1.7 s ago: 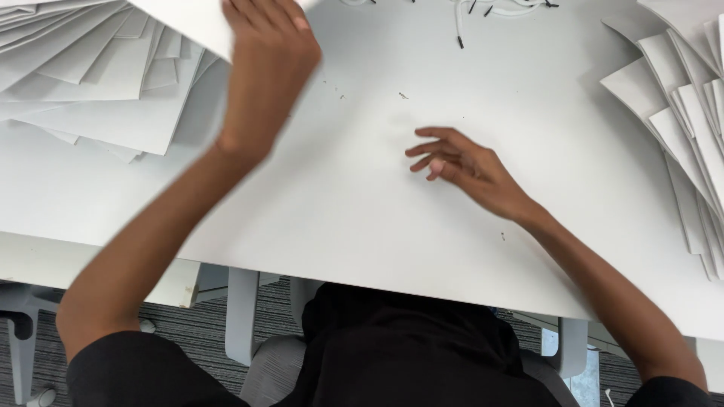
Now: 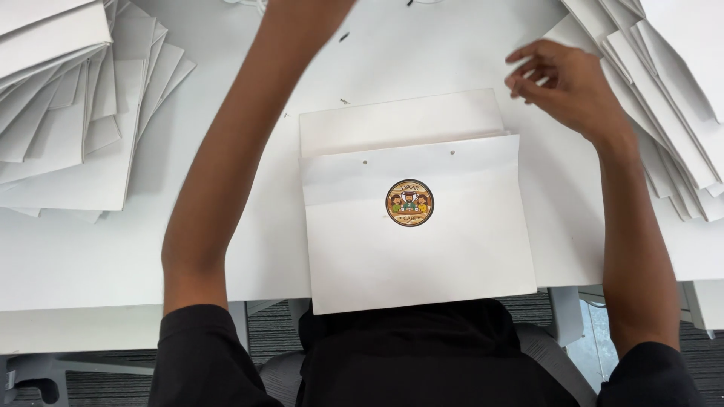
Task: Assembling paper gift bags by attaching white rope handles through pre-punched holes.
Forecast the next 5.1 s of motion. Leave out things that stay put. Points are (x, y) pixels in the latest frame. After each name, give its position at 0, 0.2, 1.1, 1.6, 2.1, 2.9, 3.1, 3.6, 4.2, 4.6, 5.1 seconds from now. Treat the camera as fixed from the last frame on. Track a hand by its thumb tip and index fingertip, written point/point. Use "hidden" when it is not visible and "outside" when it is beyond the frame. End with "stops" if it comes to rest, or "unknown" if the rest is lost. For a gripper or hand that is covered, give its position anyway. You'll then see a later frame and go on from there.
white paper bag with round logo: (416, 206) (416, 206) (416, 206) (416, 206) (402, 199) (398, 198) (399, 206) (399, 209) (402, 207) stops
white rope handle with black tips: hidden hidden (416, 144) (427, 163) (434, 186) (450, 186) (451, 197) (464, 200) (457, 201) stops
right hand: (507, 86)/(512, 66) (490, 81)/(502, 33) (450, 102)/(450, 86) (509, 92)/(519, 83) (449, 152)/(449, 144) (469, 117)/(474, 132) (458, 125)/(466, 133) (453, 171)/(449, 165) (455, 152)/(459, 150) (456, 171)/(468, 166) (469, 159)/(475, 160)

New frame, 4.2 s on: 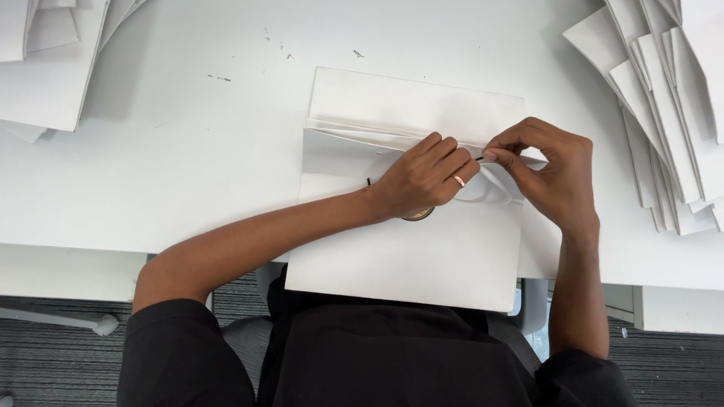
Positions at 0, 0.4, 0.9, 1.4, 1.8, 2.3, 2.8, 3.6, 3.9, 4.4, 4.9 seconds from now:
white paper bag with round logo: (409, 194) (409, 191) (407, 190) (429, 187) (432, 183) (442, 192) stops
white rope handle with black tips: (481, 199) (476, 197) (472, 201) (449, 188) (471, 183) (484, 195) (506, 174) (504, 174) (497, 185) stops
left hand: (462, 166)/(464, 165) (459, 159)/(465, 151) (466, 147)/(453, 131) (397, 145)/(385, 134) (402, 139)/(392, 132) (402, 137)/(403, 140) (395, 138)/(403, 141) (392, 156)/(396, 154) (384, 157)/(387, 157) (376, 161)/(381, 159) (387, 162)/(392, 161)
right hand: (490, 148)/(494, 147) (482, 167)/(496, 165) (499, 158)/(505, 160) (452, 170)/(458, 148) (418, 231)/(404, 203) (405, 212)/(403, 199) (418, 165)/(418, 158) (411, 174)/(417, 166) (402, 185)/(412, 173) (404, 183)/(411, 176) (403, 184)/(409, 178)

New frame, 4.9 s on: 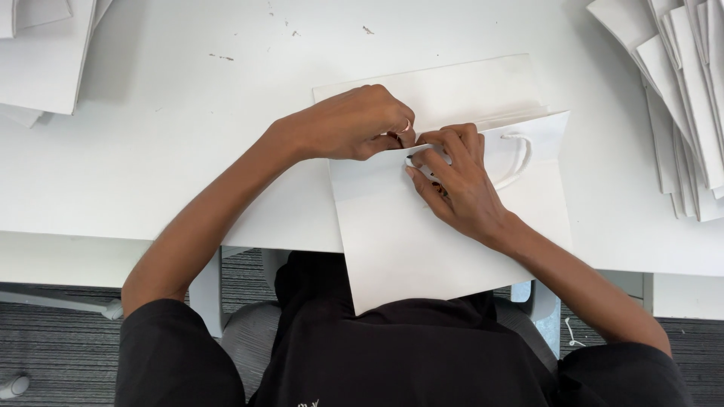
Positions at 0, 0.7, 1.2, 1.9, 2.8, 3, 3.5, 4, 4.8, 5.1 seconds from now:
white paper bag with round logo: (448, 184) (448, 184) (453, 178) (417, 158) (425, 149) (423, 149) (424, 159) (422, 161) (424, 152) (419, 151)
white rope handle with black tips: (506, 181) (514, 180) (488, 169) (507, 150) stops
white rope handle with black tips: hidden hidden hidden hidden outside (573, 53) (566, 17) (608, 82) (533, 85) (533, 90)
left hand: (394, 151)/(399, 150) (376, 139)/(382, 149) (405, 145)/(405, 128) (398, 73)/(366, 96) (472, 59)/(476, 33) (457, 94)/(448, 77) (450, 147)/(467, 85) (443, 137)/(442, 140) (455, 141)/(471, 137) (448, 145)/(454, 137)
right hand: (410, 175)/(416, 168) (416, 176)/(425, 175) (434, 147)/(443, 143) outside outside outside outside outside (501, 103)/(488, 100) (496, 115)/(487, 109)

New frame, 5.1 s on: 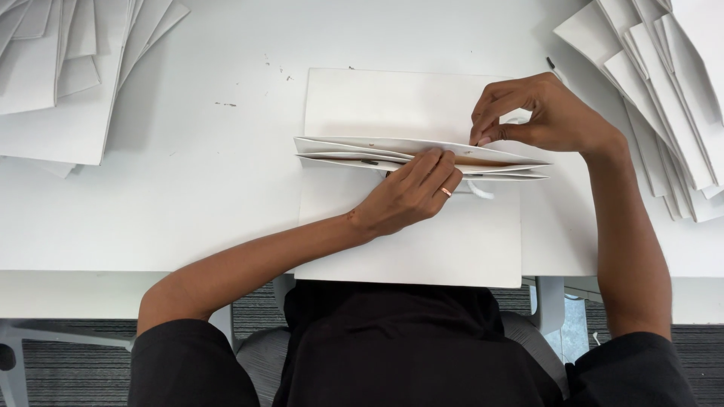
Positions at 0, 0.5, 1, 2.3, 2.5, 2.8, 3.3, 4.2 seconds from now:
white rope handle with black tips: (515, 115) (519, 121) (557, 109) (521, 113) (512, 107) (512, 108) (393, 103) (387, 132)
left hand: (442, 173)/(446, 165) (445, 171)/(449, 164) (441, 166)/(446, 160) (438, 163)/(448, 152) (431, 151)/(444, 131) (410, 152)/(400, 98) (355, 181)/(351, 145) (356, 181)/(359, 168)
right hand: (484, 141)/(473, 137) (483, 141)/(475, 136) (471, 154)/(464, 146) (568, 62)/(564, 64) (562, 73)/(556, 69) (556, 68)/(549, 62) (400, 81)/(392, 79) (380, 148)/(367, 144)

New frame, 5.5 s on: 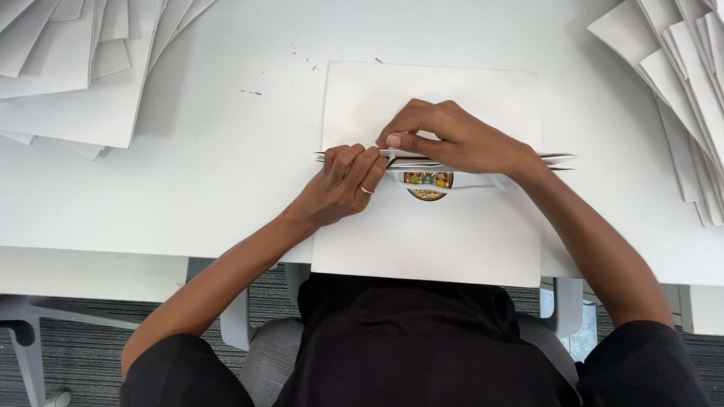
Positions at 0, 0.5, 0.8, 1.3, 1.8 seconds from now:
white rope handle with black tips: (450, 189) (450, 189) (450, 189) (451, 155) (453, 35)
white rope handle with black tips: (393, 150) (404, 129) (432, 103) (449, 148) (455, 31)
left hand: (374, 171)/(380, 157) (376, 168)/(379, 156) (390, 140)/(372, 123) (389, 120)/(378, 103) (390, 115)/(380, 109)
right hand: (392, 137)/(383, 139) (400, 112)/(415, 129) (439, 100)/(457, 117) (452, 164)/(458, 165) (453, 40)/(449, 44)

